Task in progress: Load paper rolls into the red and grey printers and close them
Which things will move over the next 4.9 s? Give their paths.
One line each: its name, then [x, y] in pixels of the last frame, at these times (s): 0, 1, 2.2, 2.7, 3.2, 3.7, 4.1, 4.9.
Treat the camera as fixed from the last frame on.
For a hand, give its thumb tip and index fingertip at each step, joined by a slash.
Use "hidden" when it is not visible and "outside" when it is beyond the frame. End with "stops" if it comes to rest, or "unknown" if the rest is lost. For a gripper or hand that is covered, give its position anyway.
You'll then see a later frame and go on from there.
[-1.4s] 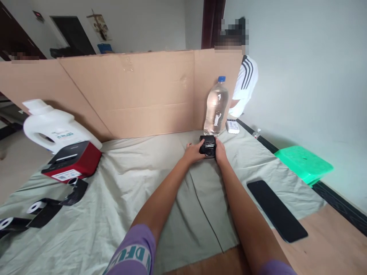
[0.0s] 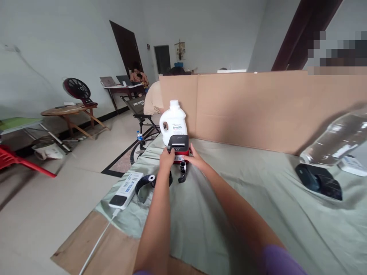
red printer with black lid: [179, 148] [263, 194] [262, 206] [260, 207] [263, 211] [261, 210] [259, 209] [259, 203]
left hand: [173, 148]/[171, 148] [257, 206]/[242, 181] [250, 209]/[241, 205] [249, 212]/[245, 204] [249, 211]/[246, 203] [249, 211]/[246, 201] [250, 211]/[248, 201] [227, 194]/[221, 186]
right hand: [181, 156]/[189, 142] [261, 213]/[275, 179] [263, 227]/[278, 193] [262, 225]/[278, 191] [274, 190]/[262, 185] [254, 194]/[244, 188] [251, 191]/[247, 190] [227, 197]/[224, 183]

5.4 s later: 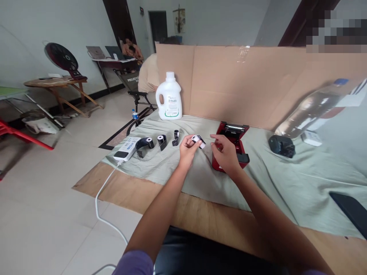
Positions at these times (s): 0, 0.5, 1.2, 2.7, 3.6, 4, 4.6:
white paper roll with black outer wrap: [198, 141] [204, 147] [177, 137] [155, 147] stops
thin black paper roll: [176, 137] [176, 137] [176, 137] [176, 137] [177, 133] [176, 133] [191, 128]
left hand: [202, 141]/[196, 137] [204, 146]/[205, 142] [182, 139]/[177, 133] [162, 158]/[161, 159] [183, 134]/[174, 133] [182, 133]/[173, 132] [195, 122]/[191, 125]
right hand: [212, 143]/[208, 137] [207, 152]/[203, 153] [185, 175]/[182, 162] [186, 177]/[183, 165] [186, 177]/[183, 167] [187, 177]/[183, 167] [191, 167]/[187, 160]

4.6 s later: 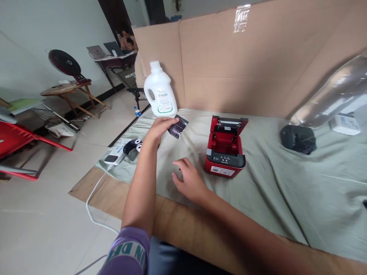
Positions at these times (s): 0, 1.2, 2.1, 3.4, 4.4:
thin black paper roll: [178, 126] [223, 131] [225, 140] [224, 147] hidden
left hand: [179, 119]/[178, 123] [210, 115]/[215, 118] [219, 140]/[228, 131] [219, 145]/[225, 145] [225, 148]/[225, 150]
right hand: [175, 173]/[172, 164] [229, 139]/[226, 141] [235, 142]/[229, 132] [246, 128]/[245, 118] [244, 148]/[244, 139]

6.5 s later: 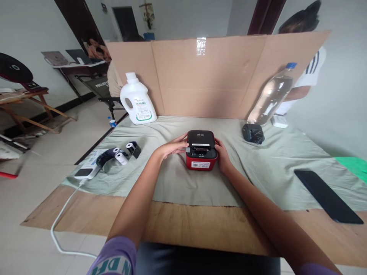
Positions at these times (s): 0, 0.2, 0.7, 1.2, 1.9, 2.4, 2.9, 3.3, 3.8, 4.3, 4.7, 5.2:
red printer with black lid: [201, 150] [201, 150] [201, 151] [201, 151] [201, 150] [148, 126] [146, 126] stops
small dark grey printer: [253, 134] [253, 134] [253, 134] [253, 134] [253, 134] [253, 134] [253, 134] [253, 134] [252, 132] [212, 144] [208, 147] [210, 149]
left hand: [189, 145]/[190, 133] [189, 144]/[189, 134] [190, 145]/[190, 134] [189, 144]/[190, 134] [189, 141]/[190, 143] [136, 117]/[139, 120] unknown
right hand: [215, 145]/[212, 137] [216, 144]/[212, 138] [214, 147]/[212, 137] [214, 146]/[212, 138] [200, 165]/[207, 143] unknown

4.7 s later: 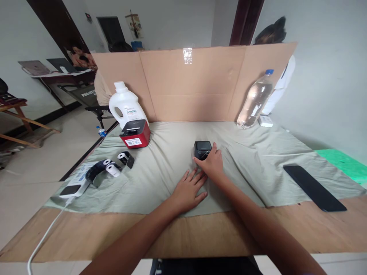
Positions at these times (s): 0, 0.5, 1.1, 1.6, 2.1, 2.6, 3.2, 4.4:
left hand: [208, 194]/[209, 176] [194, 151]/[193, 148] [197, 149]/[195, 149] [197, 149]/[194, 150] [194, 149]/[195, 151] [194, 148]/[197, 145] [195, 143]/[196, 140] [197, 137]/[198, 132]
right hand: [196, 157]/[214, 143] [214, 147]/[211, 144] stops

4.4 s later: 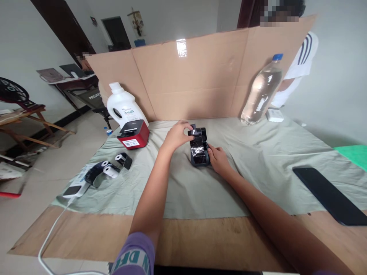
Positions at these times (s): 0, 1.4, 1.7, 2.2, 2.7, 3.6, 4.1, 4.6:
black paper roll with long loose tail: [195, 133] [189, 166] [186, 163] [185, 166] [183, 168] [178, 161] [179, 164] [182, 164]
left hand: [192, 138]/[193, 131] [188, 169]/[188, 161] [186, 169]/[188, 159] [182, 168]/[184, 162] [180, 167]/[179, 165] [175, 156]/[179, 153] [175, 155]/[179, 158] [181, 166]/[183, 157]
right hand: [209, 149]/[205, 144] [190, 167]/[188, 155] [192, 166]/[186, 158] [189, 169]/[186, 160] [196, 167]/[191, 163] [188, 168]/[186, 168] stops

